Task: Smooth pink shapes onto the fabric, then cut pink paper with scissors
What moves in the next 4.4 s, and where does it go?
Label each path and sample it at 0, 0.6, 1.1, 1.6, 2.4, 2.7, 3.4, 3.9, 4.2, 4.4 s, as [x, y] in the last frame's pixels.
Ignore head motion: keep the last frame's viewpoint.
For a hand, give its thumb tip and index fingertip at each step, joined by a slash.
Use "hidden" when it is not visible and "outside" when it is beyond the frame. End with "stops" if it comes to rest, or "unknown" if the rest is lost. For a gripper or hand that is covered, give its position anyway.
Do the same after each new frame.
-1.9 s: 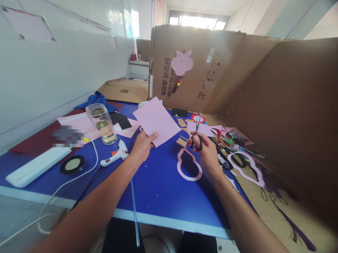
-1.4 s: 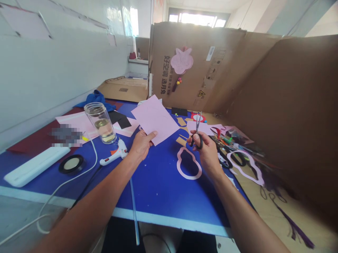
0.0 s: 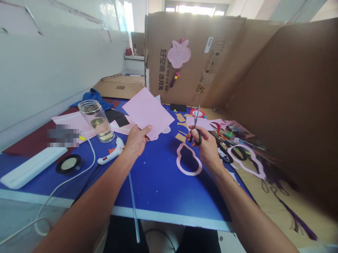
pink paper sheet: [148, 114] [153, 116] stops
left hand: [155, 126]/[151, 120] [159, 128]/[156, 123] [159, 128]/[156, 124] [158, 128]/[155, 123] [159, 128]/[156, 124] stops

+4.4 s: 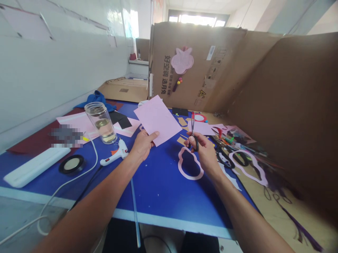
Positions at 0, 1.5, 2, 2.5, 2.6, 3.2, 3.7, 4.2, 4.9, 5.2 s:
right hand: [188, 137]/[186, 135] [187, 137]/[186, 135] [187, 137]/[186, 135] [186, 138]/[184, 136] [185, 138]/[184, 136] [185, 139]/[184, 136] [194, 135]/[191, 132] [193, 135]/[191, 133] [190, 136]/[188, 139] [193, 131]/[190, 133]

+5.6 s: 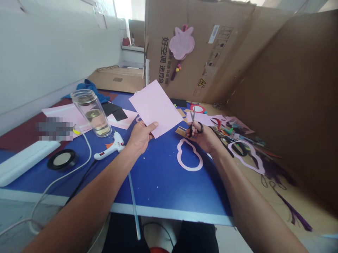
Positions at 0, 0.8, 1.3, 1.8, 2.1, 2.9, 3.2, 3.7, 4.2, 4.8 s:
pink paper sheet: [156, 109] [157, 110] [156, 110] [158, 110] [160, 106] [162, 109] [163, 109] [162, 108] [162, 108] [159, 107]
black-handled scissors: [193, 124] [196, 121] [202, 122] [195, 122] [190, 126] [193, 125] [195, 124] [195, 124] [189, 127] [187, 127]
left hand: [162, 123]/[158, 118] [161, 124]/[159, 119] [161, 124]/[159, 118] [162, 122]/[159, 118] [166, 116]/[162, 113] [168, 120]/[164, 115] [169, 121]/[165, 117] [167, 119]/[164, 116] [168, 119]/[164, 117] [166, 117]/[162, 114]
right hand: [193, 121]/[189, 124] [195, 119]/[189, 121] [200, 120]/[195, 122] [193, 123]/[187, 124] [188, 126]/[183, 126] [189, 126]/[187, 125] [191, 126]/[188, 125] [192, 126]/[189, 125] [185, 129]/[182, 128] [184, 130]/[180, 129]

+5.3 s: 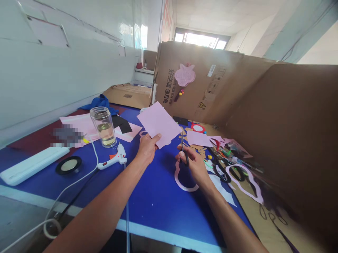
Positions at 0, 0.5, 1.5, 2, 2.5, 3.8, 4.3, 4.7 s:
left hand: [164, 134]/[161, 130] [169, 135]/[166, 132] [171, 135]/[167, 132] [171, 135]/[166, 131] [171, 135]/[166, 132] [169, 135]/[164, 127] stops

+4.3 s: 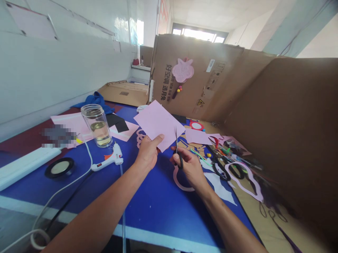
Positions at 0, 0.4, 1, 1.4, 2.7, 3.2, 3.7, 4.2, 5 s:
left hand: [167, 134]/[160, 125] [168, 134]/[161, 126] [168, 134]/[161, 125] [169, 135]/[162, 126] [169, 135]/[164, 129] [169, 135]/[166, 130] [167, 133]/[164, 129] stops

